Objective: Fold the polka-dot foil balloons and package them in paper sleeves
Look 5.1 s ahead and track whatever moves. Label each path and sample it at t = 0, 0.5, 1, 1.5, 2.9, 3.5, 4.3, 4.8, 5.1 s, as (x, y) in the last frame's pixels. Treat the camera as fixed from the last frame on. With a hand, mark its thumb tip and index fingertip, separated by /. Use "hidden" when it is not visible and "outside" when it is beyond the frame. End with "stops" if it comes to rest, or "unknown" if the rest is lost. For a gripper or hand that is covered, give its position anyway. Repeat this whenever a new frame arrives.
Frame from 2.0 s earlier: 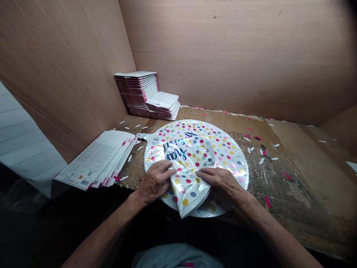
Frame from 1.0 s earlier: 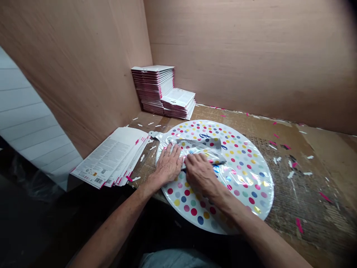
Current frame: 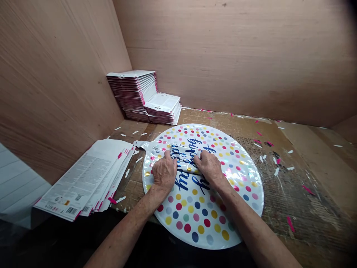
polka-dot foil balloon: (185, 159) (186, 167) (200, 208) (213, 212) (213, 201) (208, 184) (218, 207) hidden hidden
white paper sleeve: (79, 177) (79, 177) (79, 177) (98, 175) (188, 156) (195, 149) (198, 157) (204, 167) (212, 185)
left hand: (174, 159)/(168, 153) (177, 157)/(171, 154) (131, 168)/(123, 164) (116, 164)/(119, 162) (191, 175)/(190, 177) (198, 171)/(197, 176) (184, 167)/(211, 161) (199, 165)/(215, 170) (202, 178)/(194, 178)
right hand: (196, 157)/(200, 160) (184, 160)/(186, 157) (193, 186)/(201, 191) (212, 188)/(212, 192) (211, 180)/(214, 167) (211, 165)/(214, 171) (226, 219)/(214, 203) (205, 197)/(197, 186) (227, 234)/(218, 221)

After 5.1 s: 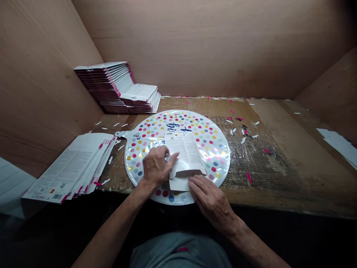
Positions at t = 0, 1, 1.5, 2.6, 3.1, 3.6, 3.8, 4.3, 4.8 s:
white paper sleeve: (185, 159) (197, 166) (197, 166) (177, 140) (138, 98) (139, 92) stops
polka-dot foil balloon: (176, 153) (176, 153) (176, 153) (176, 153) (176, 153) (176, 153) (176, 153) (187, 153) (187, 154)
left hand: (175, 153)/(169, 155) (194, 171)/(194, 165) (199, 215)/(195, 194) unknown
right hand: (194, 191)/(188, 184) (203, 196)/(211, 197) (209, 204)/(204, 194) (173, 156)/(178, 158) (152, 179)/(148, 177) (153, 163)/(155, 169) (138, 145)/(144, 152) (125, 145)/(128, 143) (137, 142)/(138, 146)

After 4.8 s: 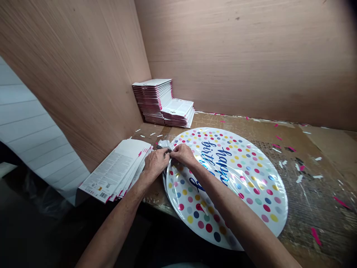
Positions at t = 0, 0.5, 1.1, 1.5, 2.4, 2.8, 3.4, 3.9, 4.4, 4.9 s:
polka-dot foil balloon: (223, 179) (221, 177) (219, 174) (226, 176) (240, 184) (227, 181) (235, 152) (230, 152) (224, 148) (226, 175)
left hand: (166, 154)/(167, 155) (166, 151)/(165, 156) (219, 205)/(208, 198) (220, 206)/(211, 189) (234, 182)/(229, 161) (253, 184)/(247, 161) unknown
right hand: (172, 155)/(172, 158) (174, 151)/(173, 155) (242, 163)/(246, 175) (235, 176)/(235, 163) (264, 216)/(251, 194) (248, 219)/(229, 201) (249, 153)/(255, 158) (264, 162)/(263, 163) (248, 164)/(239, 157) (236, 207)/(232, 178)

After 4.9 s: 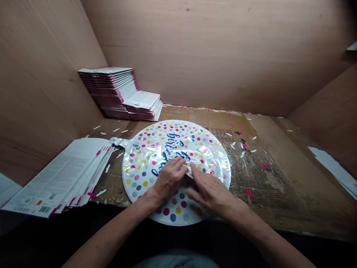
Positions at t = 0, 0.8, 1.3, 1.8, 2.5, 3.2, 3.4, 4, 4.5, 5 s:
polka-dot foil balloon: (189, 162) (172, 157) (174, 154) (174, 165) (176, 151) (174, 182) (183, 183) (186, 183) (198, 206) (199, 202)
white paper sleeve: (56, 176) (56, 176) (56, 176) (56, 176) (56, 176) (56, 176) (56, 179) (66, 174) (177, 161) (176, 157)
left hand: (183, 171)/(189, 165) (154, 165)/(152, 164) (166, 162)/(166, 150) (155, 165)/(174, 162) (167, 150)/(161, 149) (132, 158)/(128, 154) (86, 173)/(76, 177) (85, 161)/(73, 172) (170, 168)/(172, 167) (181, 174)/(174, 172)
right hand: (195, 188)/(191, 164) (179, 156)/(182, 163) (176, 157)/(180, 154) (183, 179)/(176, 178) (179, 142)/(184, 138) (171, 166)/(179, 170) (180, 167)/(190, 172) (186, 165)/(193, 171) (195, 186)/(201, 191) (194, 182)/(204, 187)

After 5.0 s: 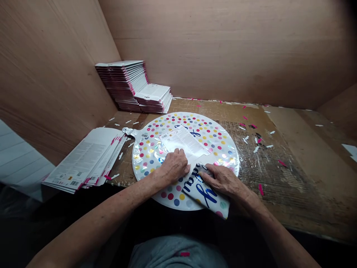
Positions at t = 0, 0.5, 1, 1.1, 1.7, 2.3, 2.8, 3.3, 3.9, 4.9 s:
polka-dot foil balloon: (205, 192) (202, 175) (193, 163) (197, 163) (200, 170) hidden hidden hidden hidden hidden
white paper sleeve: (184, 147) (178, 141) (178, 131) (186, 127) (183, 131) (183, 136) (193, 155) (214, 178) (215, 176) (217, 179)
left hand: (189, 164)/(182, 162) (180, 159)/(181, 162) (177, 153)/(180, 155) (186, 153)/(179, 140) (167, 144)/(191, 142) (159, 135)/(185, 130) (186, 143)/(189, 154) (209, 171)/(212, 162) (212, 171)/(215, 162) (213, 173)/(217, 165)
right hand: (202, 173)/(211, 179) (202, 158)/(202, 157) (198, 147)/(202, 152) (202, 143)/(204, 150) (204, 185)/(198, 171) (188, 163)/(178, 159) (194, 187)/(184, 174) (218, 191)/(214, 188) (212, 196)/(217, 200) (227, 212)/(230, 215)

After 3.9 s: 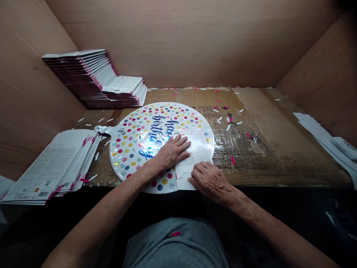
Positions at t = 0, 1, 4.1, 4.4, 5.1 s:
white paper sleeve: (192, 158) (195, 161) (122, 85) stops
polka-dot foil balloon: (161, 144) (161, 144) (161, 144) (161, 140) (167, 140)
left hand: (190, 154)/(193, 146) (191, 156)/(195, 148) (146, 165)/(135, 150) (152, 164)/(148, 150) (124, 132)/(123, 129)
right hand: (191, 177)/(197, 179) (204, 186)/(208, 189) (119, 139)/(125, 143) (103, 142)/(107, 142) unknown

